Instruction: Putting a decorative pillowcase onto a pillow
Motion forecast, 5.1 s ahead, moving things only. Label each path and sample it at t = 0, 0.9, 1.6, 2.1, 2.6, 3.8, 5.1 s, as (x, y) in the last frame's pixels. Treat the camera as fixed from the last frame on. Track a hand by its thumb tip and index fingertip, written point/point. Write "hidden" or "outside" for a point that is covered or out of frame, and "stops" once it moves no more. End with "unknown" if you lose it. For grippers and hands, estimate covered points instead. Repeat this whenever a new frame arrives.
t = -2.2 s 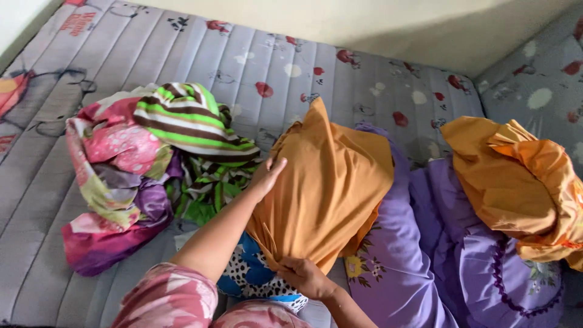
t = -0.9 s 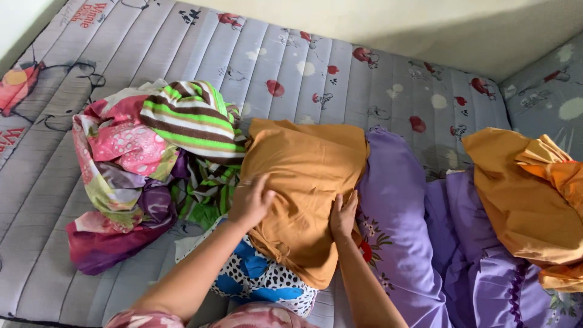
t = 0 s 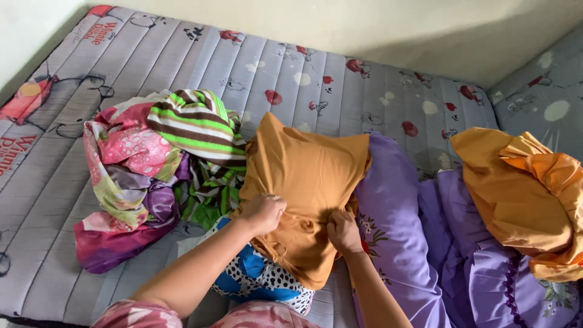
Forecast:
orange embroidered ruffled pillowcase: (305, 193) (308, 192) (307, 192) (299, 200) (291, 210) (298, 160) (299, 176)
black-spotted white and blue pillow: (260, 278) (260, 269) (264, 268) (250, 269) (236, 268) (268, 237) (259, 253)
left hand: (278, 208)/(275, 216) (302, 182)/(303, 164) (262, 155)/(259, 165) (251, 179)/(260, 187) (236, 187)/(236, 190) (291, 196)/(281, 159) (245, 214)/(225, 198)
right hand: (333, 222)/(334, 221) (312, 191)/(320, 177) (350, 190)/(346, 197) (339, 202)/(328, 201) (331, 249)/(329, 247) (330, 189)/(338, 184) (285, 255)/(283, 251)

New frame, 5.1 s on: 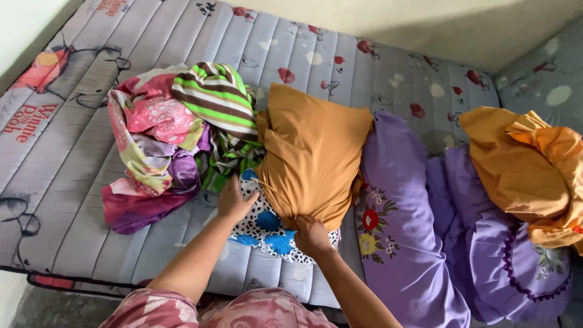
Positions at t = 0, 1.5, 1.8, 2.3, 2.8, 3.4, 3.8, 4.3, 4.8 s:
orange embroidered ruffled pillowcase: (312, 157) (316, 163) (308, 160) (310, 163) (304, 169) (313, 156) (326, 119) (311, 119) (309, 117)
black-spotted white and blue pillow: (271, 230) (298, 240) (288, 238) (287, 247) (288, 251) (301, 229) (324, 207) (307, 214) (312, 210)
left hand: (258, 193)/(239, 176) (280, 234)/(275, 209) (260, 219)/(259, 197) (258, 230)/(259, 231) (256, 238)/(253, 223) (295, 180)/(282, 181) (289, 175)/(310, 182) (273, 169)/(274, 174) (294, 209)/(276, 167)
right hand: (297, 232)/(295, 227) (285, 216)/(286, 211) (310, 223)/(310, 208) (307, 235)/(304, 232) (325, 225)/(348, 215) (334, 197)/(330, 190) (297, 183)/(302, 166) (310, 174)/(311, 168) (323, 170)/(324, 162)

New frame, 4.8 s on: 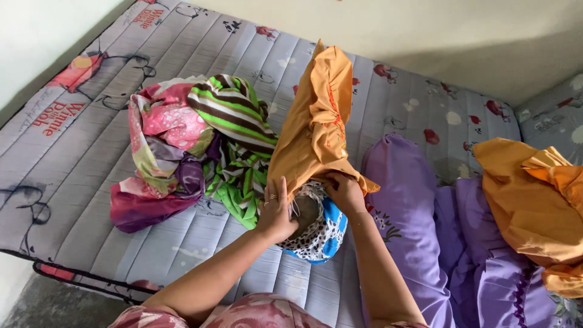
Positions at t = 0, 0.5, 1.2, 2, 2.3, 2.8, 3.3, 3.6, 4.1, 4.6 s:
orange embroidered ruffled pillowcase: (316, 129) (297, 136) (290, 144) (301, 166) (304, 188) (302, 189) (301, 183) (302, 184) (304, 186) (297, 190)
black-spotted white and blue pillow: (312, 223) (285, 242) (290, 236) (301, 253) (298, 295) (294, 287) (297, 282) (297, 283) (299, 288) (301, 289)
left hand: (295, 220)/(280, 176) (273, 214)/(251, 171) (279, 212)/(283, 207) (284, 220)/(283, 216) (264, 264)/(264, 263) (279, 207)/(283, 188) (295, 204)/(295, 193) (291, 205)/(291, 206) (279, 172)/(263, 158) (252, 197)/(249, 197)
right hand: (327, 183)/(329, 175) (297, 221)/(294, 213) (325, 211)/(332, 202) (356, 207)/(344, 198) (321, 249)/(321, 238) (347, 212)/(348, 210) (323, 202)/(322, 197) (325, 209)/(325, 205) (313, 229)/(316, 226) (330, 203)/(332, 195)

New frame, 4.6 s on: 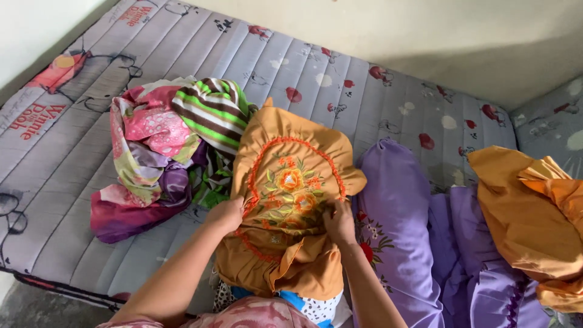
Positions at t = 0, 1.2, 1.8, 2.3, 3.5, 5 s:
orange embroidered ruffled pillowcase: (290, 200) (290, 203) (288, 208) (287, 211) (288, 209) (342, 182)
black-spotted white and blue pillow: (291, 305) (292, 304) (296, 310) (294, 313) (302, 314) (294, 265)
left hand: (242, 207)/(239, 208) (232, 209)/(230, 201) (230, 188)/(232, 190) (241, 190)/(240, 194) (234, 214)/(238, 223) (341, 191)/(334, 190)
right hand: (323, 214)/(326, 205) (338, 244)/(333, 248) (347, 214)/(344, 217) (349, 216)/(341, 213) (337, 233)/(336, 238) (321, 238)/(324, 223)

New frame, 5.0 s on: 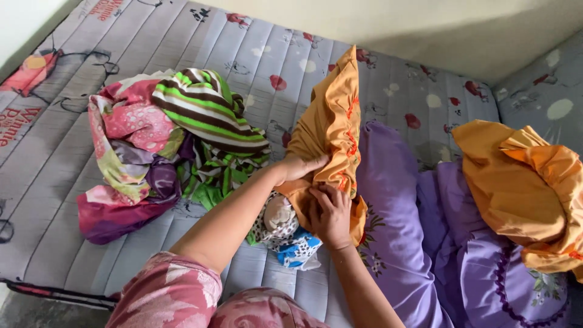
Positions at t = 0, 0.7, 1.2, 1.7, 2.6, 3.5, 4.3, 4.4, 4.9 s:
orange embroidered ruffled pillowcase: (328, 150) (326, 177) (347, 166) (340, 156) (329, 171) (322, 175) (321, 180) (320, 177) (317, 177)
black-spotted white and blue pillow: (287, 232) (285, 273) (329, 253) (327, 244) (281, 239) (264, 242) (286, 238) (286, 234) (272, 248)
left hand: (327, 159)/(322, 161) (328, 184)/(320, 176) (301, 203)/(295, 207) (303, 220)/(295, 217) (269, 228)/(264, 205) (248, 222)/(245, 206) (280, 243)/(277, 229) (280, 242)/(275, 228) (236, 219)/(225, 218)
right hand: (310, 204)/(312, 189) (301, 266)/(301, 263) (400, 238)/(394, 234) (379, 225)/(378, 221) (302, 223)/(307, 213) (271, 238)/(273, 237) (251, 245)/(251, 244) (249, 247)/(249, 246) (316, 266)/(329, 249)

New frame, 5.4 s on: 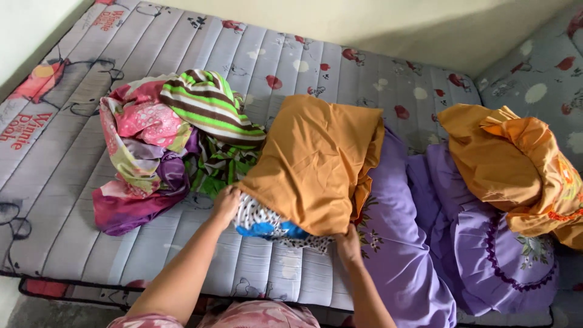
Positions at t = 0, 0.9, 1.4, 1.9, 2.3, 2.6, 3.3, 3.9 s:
orange embroidered ruffled pillowcase: (314, 164) (298, 237) (295, 231) (297, 217) (304, 221) (301, 216) (305, 219) (308, 219)
black-spotted white and blue pillow: (271, 226) (303, 182) (291, 190) (302, 182) (294, 186) (287, 190) (291, 193) (288, 203)
left hand: (237, 187)/(241, 189) (192, 115)/(195, 127) (174, 201)/(169, 206) (306, 172)/(333, 140) (311, 146)/(325, 141) (320, 137)/(339, 130) (331, 140)/(327, 157) (327, 126)/(347, 121)
right hand: (334, 231)/(340, 222) (433, 154)/(429, 158) (422, 121)/(424, 126) (396, 131)/(395, 128) (334, 187)/(323, 167) (321, 181)/(310, 162) (342, 184)/(337, 182) (333, 188)/(318, 182)

